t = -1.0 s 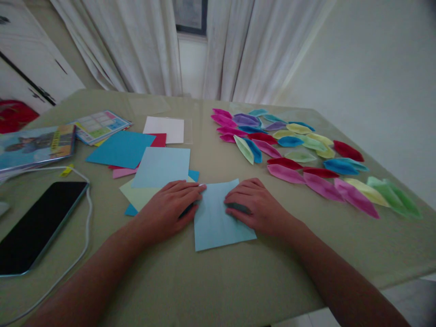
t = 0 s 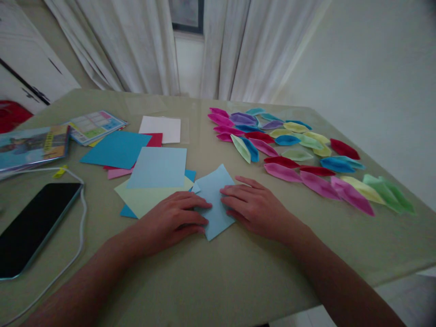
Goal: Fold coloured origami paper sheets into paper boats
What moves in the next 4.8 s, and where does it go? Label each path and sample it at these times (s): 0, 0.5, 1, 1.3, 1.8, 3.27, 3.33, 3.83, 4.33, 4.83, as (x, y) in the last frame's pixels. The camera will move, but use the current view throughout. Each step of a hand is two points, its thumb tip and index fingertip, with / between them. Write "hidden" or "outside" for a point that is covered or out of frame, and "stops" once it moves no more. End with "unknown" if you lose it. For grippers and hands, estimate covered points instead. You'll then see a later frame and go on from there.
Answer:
left hand: (200, 226)/(208, 226) (206, 228)/(209, 224) (208, 234)/(211, 235) (208, 228)/(210, 230) (206, 222)/(206, 225) (210, 220)/(209, 224) (210, 220)/(209, 223) (210, 222)/(208, 224) (206, 223)/(209, 226) (207, 259)/(221, 239)
right hand: (228, 210)/(220, 206) (217, 239)/(221, 229) (221, 236)/(219, 236) (219, 234)/(220, 233) (222, 231)/(217, 231) (227, 236)/(230, 240) (227, 237)/(230, 241) (227, 238)/(228, 240) (226, 238)/(229, 240) (226, 238)/(231, 242)

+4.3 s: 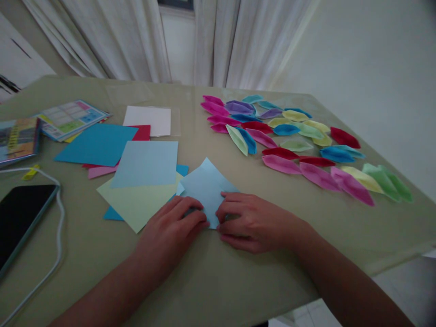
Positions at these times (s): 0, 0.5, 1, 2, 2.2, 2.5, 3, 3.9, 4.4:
left hand: (201, 222)/(204, 225) (202, 261)/(217, 238) (215, 259)/(217, 235) (212, 260)/(215, 236) (207, 259)/(214, 237) (194, 258)/(204, 241) (199, 228)/(209, 218) (194, 227)/(218, 220) (193, 226)/(218, 219)

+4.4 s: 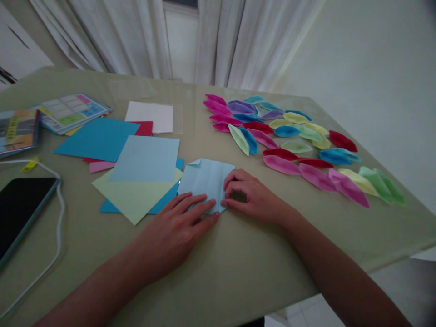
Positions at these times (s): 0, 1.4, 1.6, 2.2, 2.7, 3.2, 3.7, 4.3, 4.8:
light blue origami sheet with folded corners: (206, 185) (207, 185) (207, 185) (222, 191) (218, 208) (219, 205) (218, 197) stops
left hand: (194, 223)/(219, 216) (203, 226)/(222, 218) (201, 225)/(224, 215) (194, 220)/(217, 212) (188, 207)/(203, 198) (195, 217)/(205, 213) (205, 229)/(211, 224) (208, 220)/(210, 224) (208, 217)/(208, 219)
right hand: (222, 204)/(227, 201) (232, 200)/(233, 192) (228, 203)/(231, 194) (249, 176)/(240, 176) (231, 196)/(231, 189) (227, 206)/(228, 199) (220, 221)/(219, 211) (225, 219)/(219, 214) (225, 223)/(224, 219)

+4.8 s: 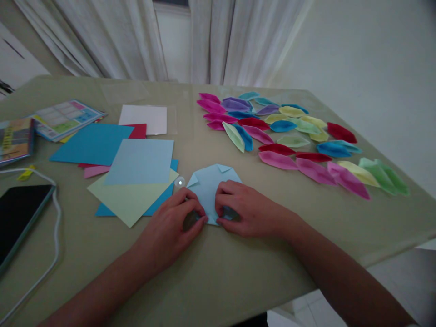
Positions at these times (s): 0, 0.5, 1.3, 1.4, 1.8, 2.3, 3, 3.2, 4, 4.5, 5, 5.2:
left hand: (204, 217)/(203, 219) (204, 216)/(204, 217) (204, 215)/(205, 218) (204, 215)/(205, 218) (204, 214)/(204, 218) (203, 214)/(204, 217) (196, 215)/(206, 218) (195, 218)/(203, 221) (175, 197)/(194, 182) (184, 192)/(186, 189) (187, 190)/(189, 185) (188, 193)/(189, 184)
right hand: (221, 221)/(220, 218) (221, 224)/(218, 218) (220, 228)/(213, 220) (222, 230)/(212, 226) (223, 235)/(217, 234) (224, 235)/(225, 238) (216, 229)/(229, 221) (213, 228)/(226, 220) (214, 235)/(225, 220) (223, 212)/(222, 212) (222, 182)/(228, 189) (220, 189)/(224, 182)

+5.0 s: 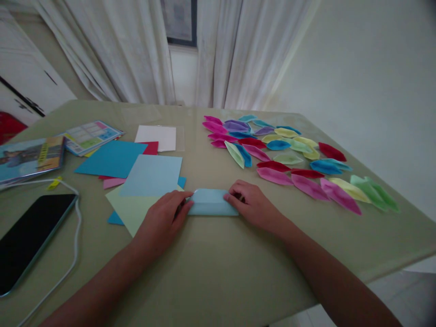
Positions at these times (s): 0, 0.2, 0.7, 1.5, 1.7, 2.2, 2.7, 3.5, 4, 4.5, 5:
light blue origami sheet with folded corners: (212, 203) (212, 207) (214, 215) (215, 201) (211, 199) (223, 203) (219, 195) (218, 190) stops
left hand: (193, 202)/(194, 197) (193, 205)/(195, 197) (195, 209)/(198, 205) (200, 203)/(198, 207) (199, 201)/(197, 205) (206, 214)/(205, 220) (198, 201)/(200, 207) (201, 217)/(197, 183) (198, 214)/(194, 184) stops
right hand: (224, 195)/(230, 202) (222, 202)/(226, 195) (221, 210)/(222, 198) (227, 188)/(230, 196) (224, 193)/(233, 203) (228, 200)/(227, 204) (242, 175)/(243, 198) (237, 177)/(232, 186) stops

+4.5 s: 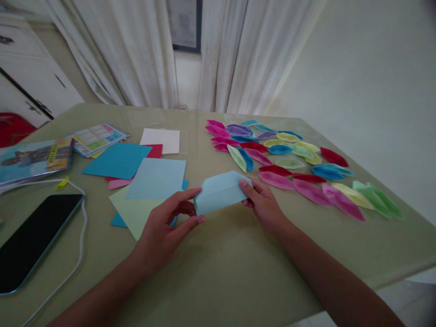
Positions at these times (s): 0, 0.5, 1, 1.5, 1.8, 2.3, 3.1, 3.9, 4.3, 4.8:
light blue origami sheet with folded corners: (221, 192) (222, 192) (222, 193) (220, 194) (218, 198) (212, 206) stops
left hand: (202, 216)/(200, 189) (202, 216)/(200, 188) (205, 221)/(201, 185) (198, 214)/(203, 192) (195, 217)/(207, 211) (201, 226)/(203, 227) (202, 232)/(206, 234) (199, 232)/(204, 234) (202, 231)/(202, 235) (205, 225)/(208, 226)
right hand: (239, 180)/(234, 188) (239, 180)/(235, 189) (240, 179)/(234, 186) (230, 192)/(233, 183) (227, 196)/(232, 187) (224, 206)/(223, 179) (236, 205)/(224, 206) (218, 251)/(224, 230) (218, 243)/(222, 233) (221, 230)/(221, 228)

